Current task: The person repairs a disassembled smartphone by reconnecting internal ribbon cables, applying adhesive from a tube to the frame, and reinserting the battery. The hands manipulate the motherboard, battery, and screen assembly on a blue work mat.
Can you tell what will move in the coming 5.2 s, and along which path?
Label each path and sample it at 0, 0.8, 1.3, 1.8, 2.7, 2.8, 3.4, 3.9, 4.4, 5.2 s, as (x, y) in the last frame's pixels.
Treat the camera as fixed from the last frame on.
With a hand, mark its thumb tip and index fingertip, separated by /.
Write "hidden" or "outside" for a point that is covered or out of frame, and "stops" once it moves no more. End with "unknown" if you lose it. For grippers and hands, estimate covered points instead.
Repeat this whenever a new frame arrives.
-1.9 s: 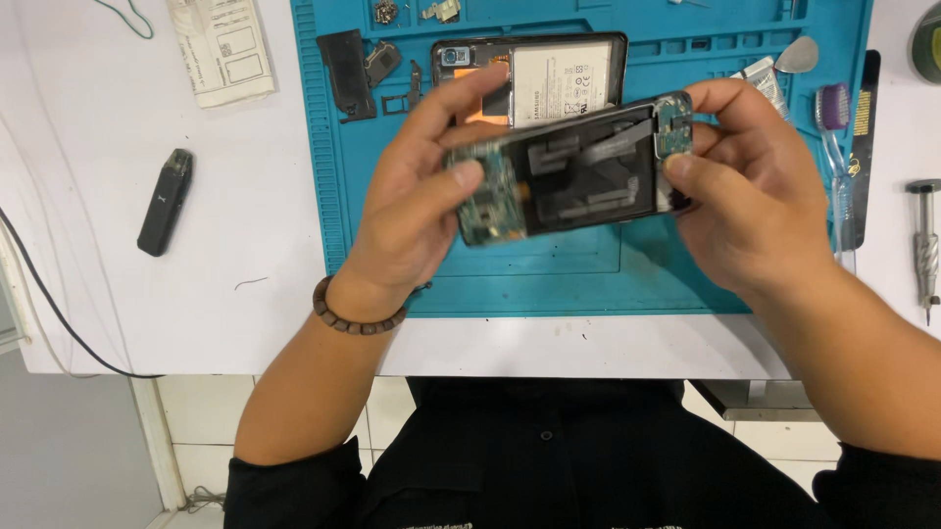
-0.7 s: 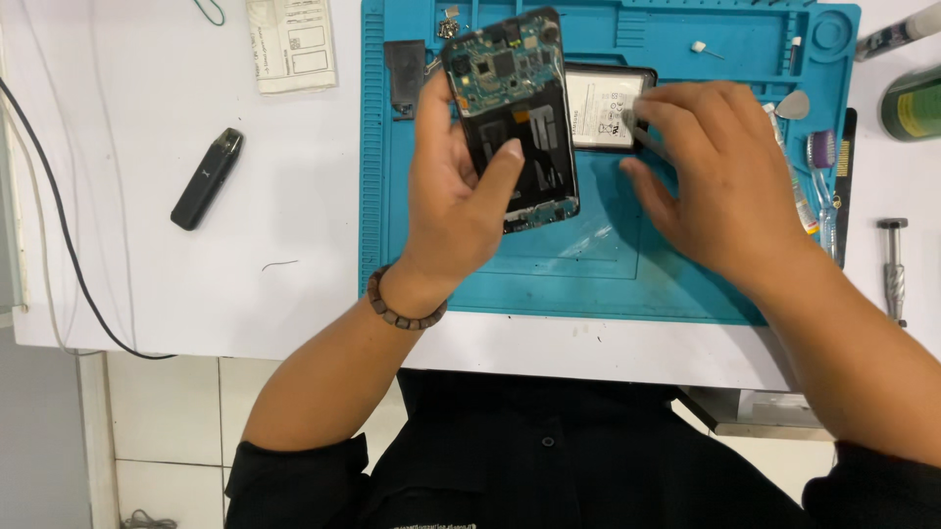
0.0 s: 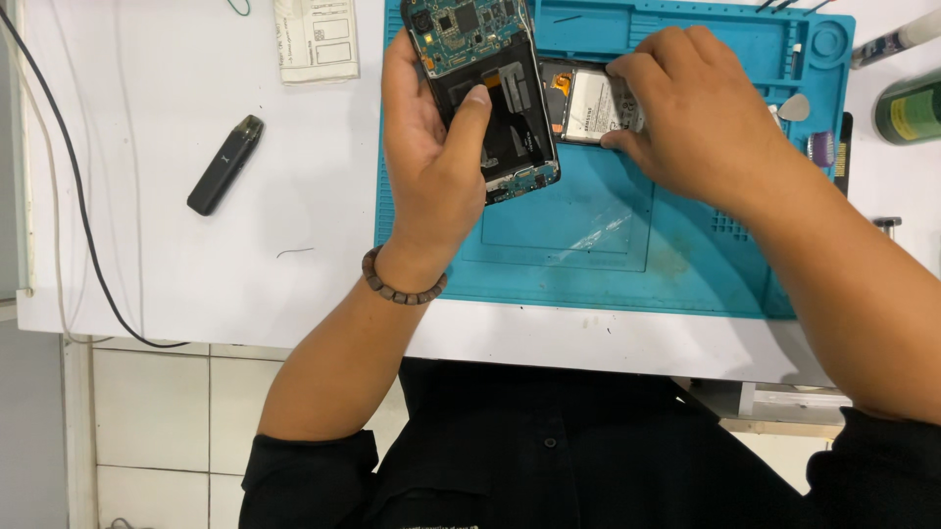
opened smartphone with exposed circuit board: (488, 93) (500, 91) (591, 121) (561, 96) (619, 138) (619, 140) (628, 148) (618, 154) (617, 155) (620, 168)
silver Samsung battery: (606, 107) (665, 80) (729, 118) (789, 109) (661, 165) (649, 170) (639, 168) (635, 168) (634, 171) (633, 179)
left hand: (478, 87)/(445, 20) (509, 93)/(470, 28) (630, 189)/(555, 59) (598, 158)/(508, 30) (647, 207)/(590, 63) (645, 213)/(591, 74) (631, 187)/(596, 79) (611, 178)/(587, 88) (608, 182)/(582, 95) (619, 186)/(597, 106)
right hand: (614, 145)/(621, 60) (684, 76)/(705, 48) (754, 130)/(772, 112) (784, 113)/(778, 121) (682, 186)/(707, 162) (667, 190)/(687, 168) (648, 188)/(660, 176) (649, 181)/(664, 161) (644, 184)/(666, 157) (645, 190)/(663, 174)

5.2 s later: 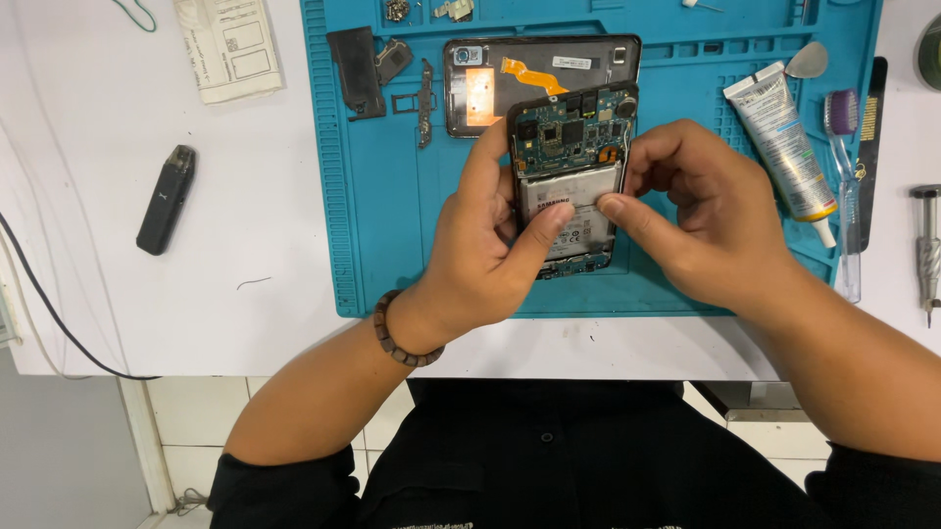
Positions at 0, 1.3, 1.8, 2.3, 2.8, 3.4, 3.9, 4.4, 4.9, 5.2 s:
opened smartphone with exposed circuit board: (570, 181) (586, 201) (593, 204) (591, 207) (588, 205) (579, 193) (593, 203) (590, 205) (589, 213) (590, 215)
silver Samsung battery: (569, 213) (579, 232) (576, 235) (577, 240) (577, 239) (572, 225) (576, 237) (575, 239) (578, 248) (577, 250)
left hand: (565, 209)/(533, 111) (578, 241)/(554, 152) (586, 247)/(566, 174) (581, 249)/(563, 172) (579, 244)/(558, 157) (583, 228)/(549, 127) (592, 234)/(563, 142) (583, 235)/(559, 144) (567, 224)/(559, 163) (564, 224)/(561, 161)
right hand: (607, 200)/(627, 179) (633, 193)/(627, 163) (624, 192)/(633, 172) (623, 194)/(619, 180) (622, 191)/(625, 182) (631, 185)/(612, 161) (608, 196)/(616, 172) (607, 197)/(608, 170) (600, 206)/(606, 178) (602, 206)/(604, 179)

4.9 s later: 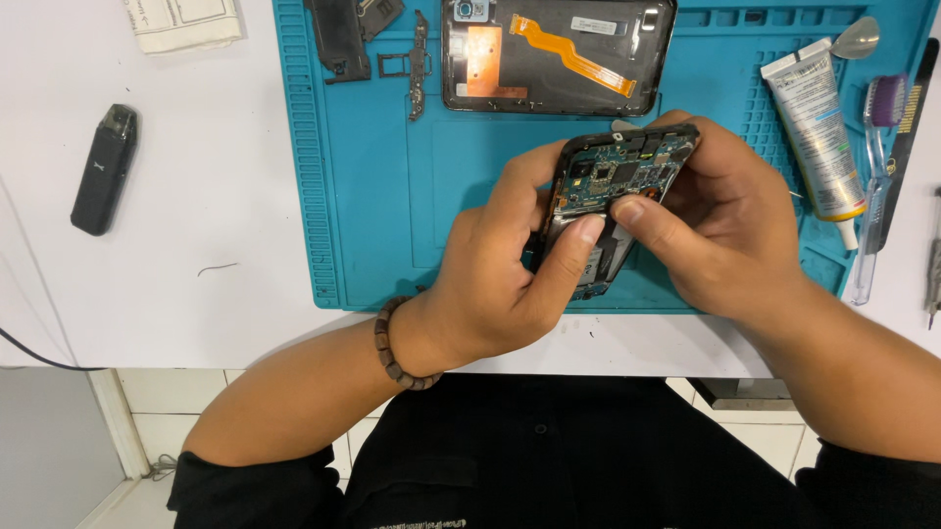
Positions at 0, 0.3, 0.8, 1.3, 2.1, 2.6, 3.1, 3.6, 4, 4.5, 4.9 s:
opened smartphone with exposed circuit board: (612, 210) (612, 212) (609, 215) (615, 211) (636, 199) (646, 193) (612, 213) (571, 178) (567, 221) (572, 227) (575, 226)
silver Samsung battery: (595, 250) (595, 252) (579, 252) (600, 249) (622, 240) (634, 232) (608, 253) (582, 214) (579, 249) (589, 255) (600, 255)
left hand: (590, 225)/(582, 150) (587, 226)/(585, 149) (597, 244)/(582, 166) (576, 217)/(586, 130) (593, 216)/(611, 142) (625, 251)/(626, 191) (615, 226)/(614, 145) (568, 181)/(545, 103) (554, 163)/(544, 107) (577, 187)/(575, 146) (575, 201)/(576, 155)
right hand: (621, 200)/(630, 168) (625, 200)/(628, 168) (622, 202)/(636, 190) (660, 185)/(633, 163) (687, 170)/(662, 152) (697, 160)/(678, 142) (660, 192)/(633, 166) (628, 211)/(637, 213) (617, 230)/(622, 237) (623, 216)/(617, 165) (626, 206)/(633, 189)

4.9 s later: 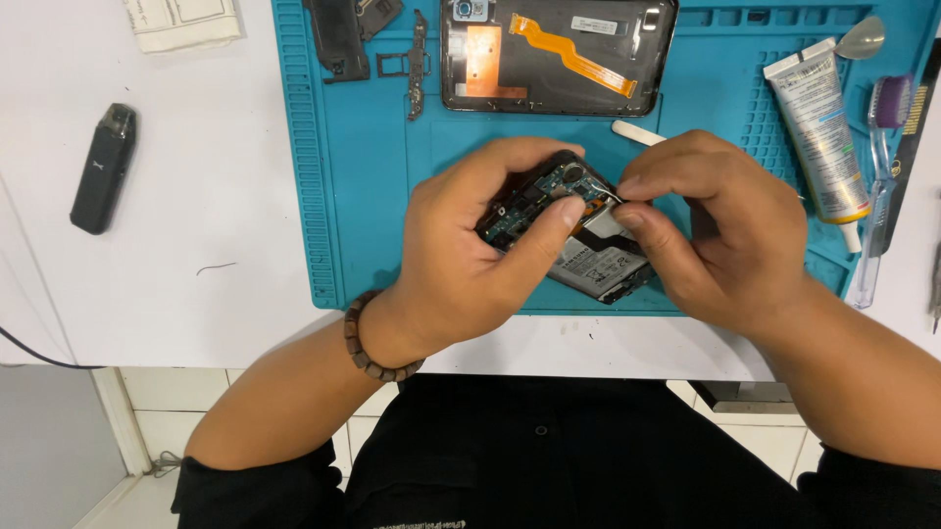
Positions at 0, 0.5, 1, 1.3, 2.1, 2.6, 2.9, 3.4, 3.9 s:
left hand: (571, 203)/(573, 156) (564, 219)/(575, 177) (562, 228)/(576, 182) stops
right hand: (624, 207)/(631, 190) (634, 216)/(627, 216) (637, 224)/(628, 218) (638, 221)/(627, 218) (639, 233)/(626, 222) (651, 228)/(625, 221) (644, 226)/(624, 218) (653, 236)/(634, 228) (651, 248)/(653, 216)

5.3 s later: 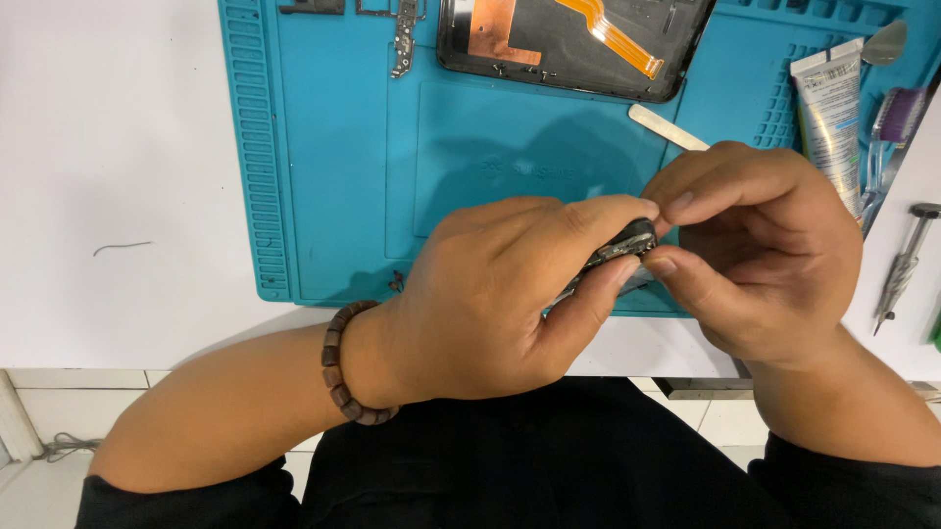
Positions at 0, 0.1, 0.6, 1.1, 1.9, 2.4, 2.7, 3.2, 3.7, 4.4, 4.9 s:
opened smartphone with exposed circuit board: (612, 254) (611, 254) (625, 250) (591, 238) (630, 229) (635, 233) (635, 231) (637, 233) (644, 238) (668, 260) (688, 268)
silver Samsung battery: (637, 278) (636, 277) (633, 279) (619, 270) (638, 274) (638, 269) (638, 268) (640, 278) hidden hidden hidden
left hand: (624, 261)/(644, 220) (624, 261)/(644, 220) (618, 260)/(643, 222) (611, 233)/(649, 188) (637, 248)/(639, 242) (639, 257)/(621, 237) (636, 258)/(622, 234) (639, 263)/(624, 239) (640, 253)/(640, 254) (646, 261)/(673, 227) (653, 273)/(680, 262)
right hand: (653, 256)/(683, 210) (653, 256)/(688, 214) (648, 257)/(686, 218) (665, 254)/(678, 181) (638, 252)/(670, 224) (634, 254)/(661, 222) (636, 251)/(661, 222) (645, 249)/(668, 214) (645, 252)/(671, 229) (662, 259)/(684, 233) (669, 264)/(684, 243)

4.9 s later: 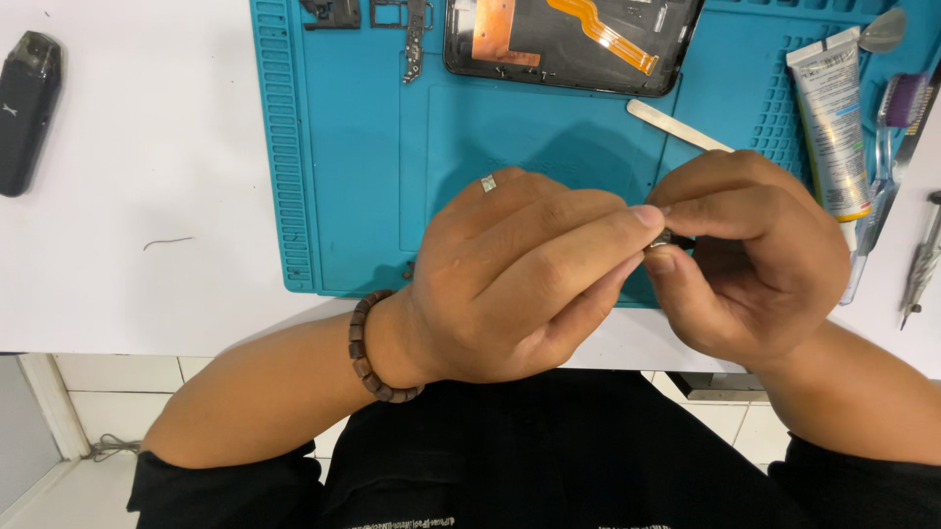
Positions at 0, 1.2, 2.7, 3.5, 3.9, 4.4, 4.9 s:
opened smartphone with exposed circuit board: (665, 240) (642, 258) (644, 261) (638, 255) (634, 251) (607, 211) (606, 212)
left hand: (628, 241)/(644, 225) (630, 256)/(650, 217) (634, 267)/(643, 239) (632, 254)/(637, 225) (636, 250)/(626, 231) (601, 195)/(595, 146) (597, 197)/(599, 157)
right hand: (653, 241)/(668, 221) (640, 263)/(649, 240) (642, 268)/(650, 243) (644, 262)/(645, 237) (646, 255)/(642, 237) (665, 203)/(654, 178) (664, 191)/(662, 181)

